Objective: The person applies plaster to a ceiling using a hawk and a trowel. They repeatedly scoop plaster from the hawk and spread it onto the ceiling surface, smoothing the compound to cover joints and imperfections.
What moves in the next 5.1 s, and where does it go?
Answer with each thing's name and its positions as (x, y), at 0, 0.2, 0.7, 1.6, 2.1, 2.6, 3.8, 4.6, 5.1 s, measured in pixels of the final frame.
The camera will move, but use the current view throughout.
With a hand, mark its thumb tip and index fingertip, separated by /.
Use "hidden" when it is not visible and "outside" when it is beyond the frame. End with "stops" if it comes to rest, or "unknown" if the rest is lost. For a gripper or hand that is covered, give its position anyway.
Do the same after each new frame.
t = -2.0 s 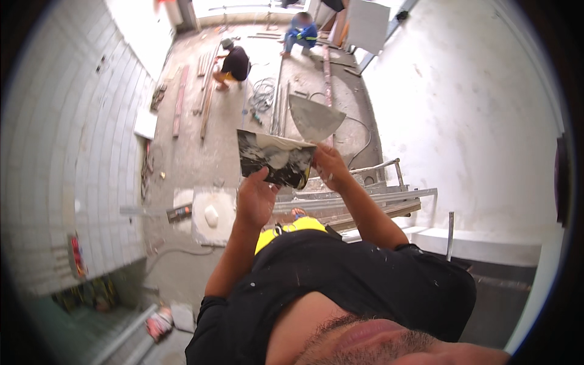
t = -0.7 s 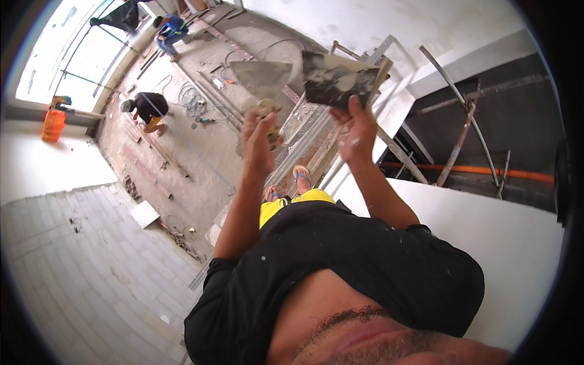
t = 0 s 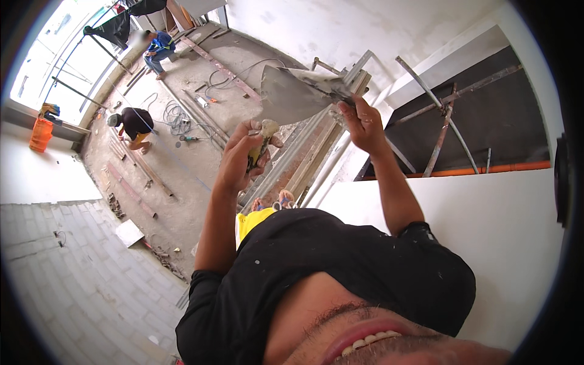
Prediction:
wide putty knife with yellow-black handle: (281, 106) (286, 105) (294, 102) (304, 105) (260, 123) (296, 129) hidden hidden hidden
dark rectangular plastering blade: (327, 89) (315, 88) (349, 82) (336, 118) (381, 48) (360, 86) hidden hidden hidden
left hand: (258, 136)/(265, 127) (262, 136)/(269, 128) (265, 136)/(270, 121) (280, 128)/(285, 107) (257, 149)/(262, 148) (280, 185)/(295, 171) outside outside unknown
right hand: (342, 107)/(337, 92) (346, 112)/(334, 95) (367, 99)/(366, 90) (343, 90)/(332, 90) (396, 70)/(393, 51) (392, 102)/(394, 95) unknown

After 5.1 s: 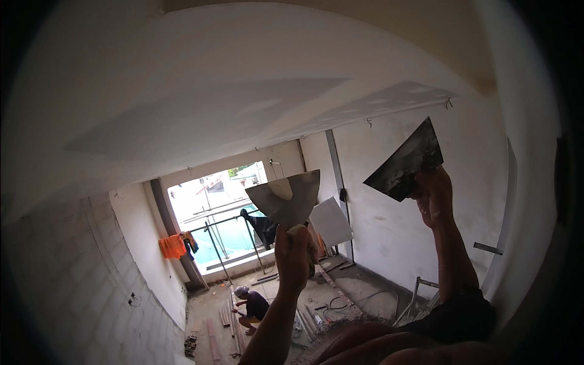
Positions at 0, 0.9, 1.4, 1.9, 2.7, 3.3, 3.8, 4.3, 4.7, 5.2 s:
wide putty knife with yellow-black handle: (287, 206) (288, 227) (302, 217) (300, 217) (305, 218) (305, 220) stops
dark rectangular plastering blade: (409, 162) (319, 217) (417, 98) (318, 6) outside outside outside outside outside outside
left hand: (302, 229)/(300, 224) (297, 237)/(292, 223) (304, 234)/(300, 223) (306, 237)/(302, 232) (310, 238)/(305, 229) (310, 240)/(306, 231) (310, 242)/(306, 232) (308, 244)/(305, 238) stops
right hand: (418, 171)/(415, 158) (337, 213)/(328, 212) (432, 129)/(430, 112) (348, 7)/outside outside outside outside outside outside outside

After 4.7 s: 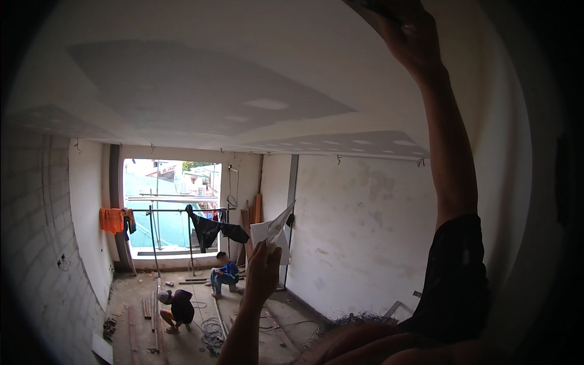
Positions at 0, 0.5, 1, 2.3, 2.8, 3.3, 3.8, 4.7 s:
wide putty knife with yellow-black handle: (277, 227) (280, 228) (276, 230) (279, 232) (281, 233) (279, 234) (288, 235) (344, 246)
dark rectangular plastering blade: (372, 6) (362, 8) (373, 6) (357, 9) (360, 13) (375, 25) (393, 43) (394, 183)
left hand: (278, 250)/(275, 246) (280, 251)/(277, 246) (277, 253)/(275, 248) (280, 256)/(277, 253) (282, 256)/(279, 252) (285, 257)/(282, 251) (298, 261)/(299, 255) (329, 271)/(341, 245)
right hand: (367, 1)/outside (363, 3)/outside (376, 6)/outside (365, 4)/outside (370, 7)/outside (390, 28)/(378, 10) (405, 57)/(400, 39) (400, 199)/(402, 184)

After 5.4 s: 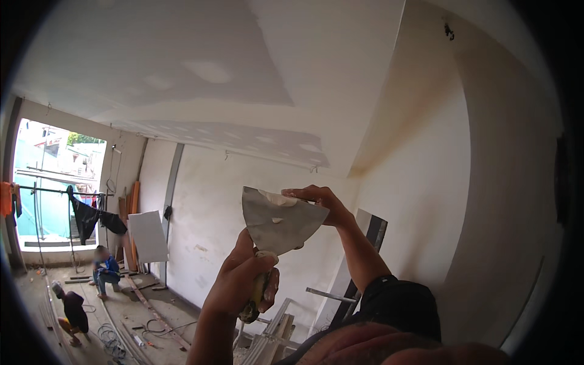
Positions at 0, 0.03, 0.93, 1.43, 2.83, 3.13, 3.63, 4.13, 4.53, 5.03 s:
wide putty knife with yellow-black handle: (277, 228) (278, 228) (264, 224) (258, 231) (256, 236) (261, 237) (258, 237) (263, 238) (266, 239) (270, 241)
dark rectangular plastering blade: (290, 194) (293, 192) (440, 67) (411, 35) (410, 31) (410, 33) (403, 33) (388, 48) (385, 67) (381, 94)
left hand: (269, 263)/(272, 233) (268, 264)/(273, 231) (261, 245)/(260, 224) (259, 252)/(253, 232) (255, 259)/(250, 236) (260, 258)/(256, 240) (256, 261)/(251, 238) (260, 259)/(258, 240) (264, 259)/(260, 240) (268, 261)/(264, 242)
right hand: (298, 208)/(289, 193) (300, 205)/(292, 190) (436, 80)/(440, 73) (407, 41)/(419, 30) (405, 30)/(419, 16) (403, 33)/(417, 19) (400, 37)/(410, 24) (392, 61)/(398, 46) (386, 82)/(395, 66) (386, 110)/(389, 97)

